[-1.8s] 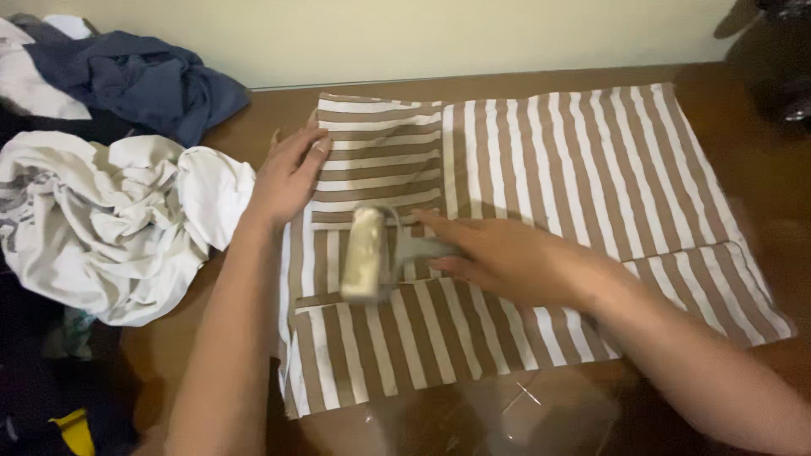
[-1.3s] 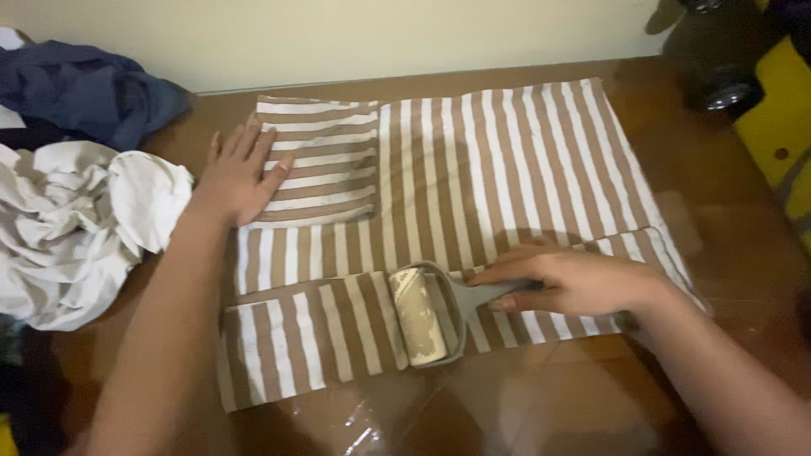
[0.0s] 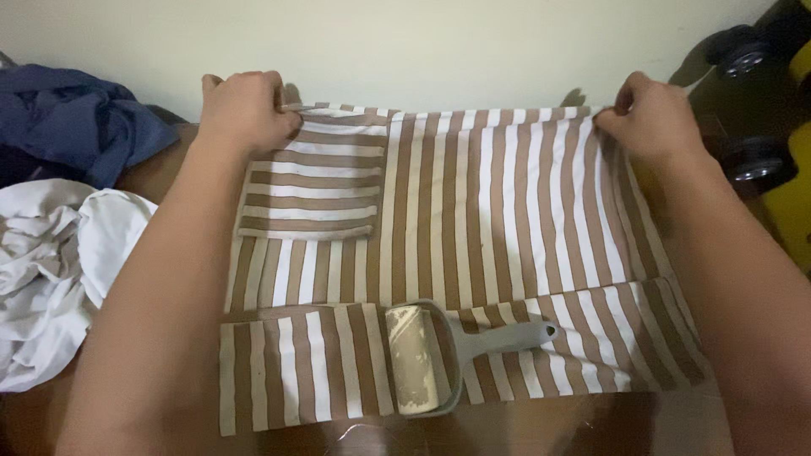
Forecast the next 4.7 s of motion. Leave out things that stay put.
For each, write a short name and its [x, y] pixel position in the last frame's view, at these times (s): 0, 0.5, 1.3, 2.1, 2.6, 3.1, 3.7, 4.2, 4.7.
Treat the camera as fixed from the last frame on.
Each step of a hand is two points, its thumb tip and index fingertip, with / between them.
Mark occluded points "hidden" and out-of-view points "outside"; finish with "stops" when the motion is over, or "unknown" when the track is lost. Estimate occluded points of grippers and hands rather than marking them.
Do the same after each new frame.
brown and white striped shirt: [450, 260] [439, 292] [441, 304] stops
gray lint roller: [450, 351] [450, 351] [450, 351] [450, 351] [450, 351] [450, 351] [450, 351] [450, 351] [543, 280]
left hand: [288, 123]/[274, 110] [231, 254]/[233, 241] [196, 299]/[201, 286] [320, 241]/[317, 198] [307, 237]/[270, 189] [255, 220]/[232, 185] [336, 219]/[323, 185] [456, 267]/[427, 196] [466, 243]/[429, 191]
right hand: [602, 117]/[625, 107] [658, 260]/[650, 243] [665, 289]/[659, 279] [565, 252]/[555, 209] [591, 252]/[598, 198] [619, 217]/[629, 177] [644, 212]/[666, 194] [577, 280]/[577, 229] [612, 334]/[603, 293]

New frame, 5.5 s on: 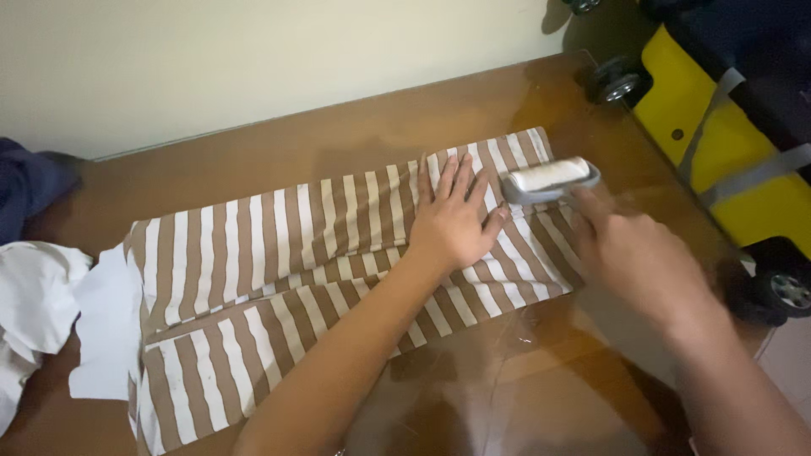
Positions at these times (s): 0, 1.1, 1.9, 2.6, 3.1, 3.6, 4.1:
gray lint roller: [558, 190] [542, 148] [559, 179] [562, 191] [520, 200] [514, 197] [503, 172]
left hand: [502, 212]/[482, 170] [506, 210]/[477, 166] [499, 208]/[476, 165] [498, 208]/[473, 166] [453, 205]/[444, 169] [453, 208]/[439, 168] [456, 207]/[433, 163]
right hand: [586, 223]/[580, 202] [554, 169]/[553, 155] [578, 198]/[578, 186] [589, 229]/[586, 207] [546, 237]/[538, 210] [532, 225]/[527, 204] [518, 199]/[515, 179]

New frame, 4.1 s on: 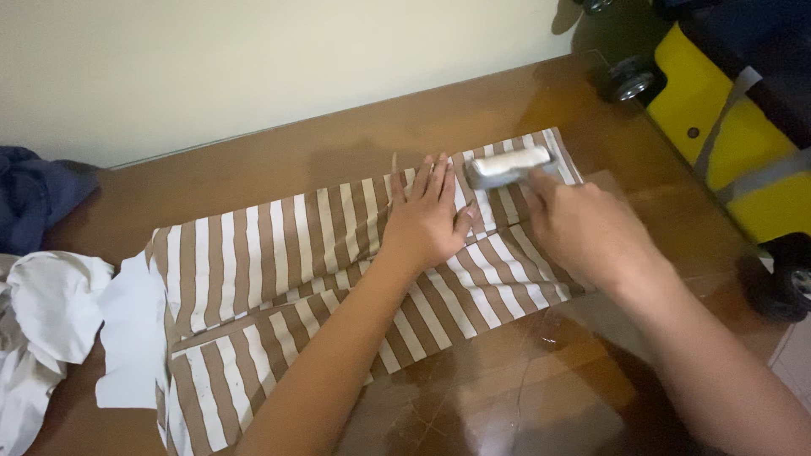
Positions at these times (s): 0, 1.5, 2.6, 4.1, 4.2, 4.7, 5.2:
gray lint roller: [517, 172] [525, 187] [532, 223] [513, 170] [510, 163] [487, 174] [465, 129]
left hand: [469, 208]/[446, 164] [458, 204]/[444, 166] [343, 225]/[326, 179] [362, 174]/[361, 146] [386, 174]/[387, 145] [405, 178]/[399, 148] [408, 180]/[402, 154]
right hand: [534, 199]/[530, 179] [545, 209]/[542, 200] [548, 263]/[552, 224] [507, 209]/[543, 173] [515, 203]/[544, 149] [503, 196]/[500, 175] [477, 152]/[477, 149]

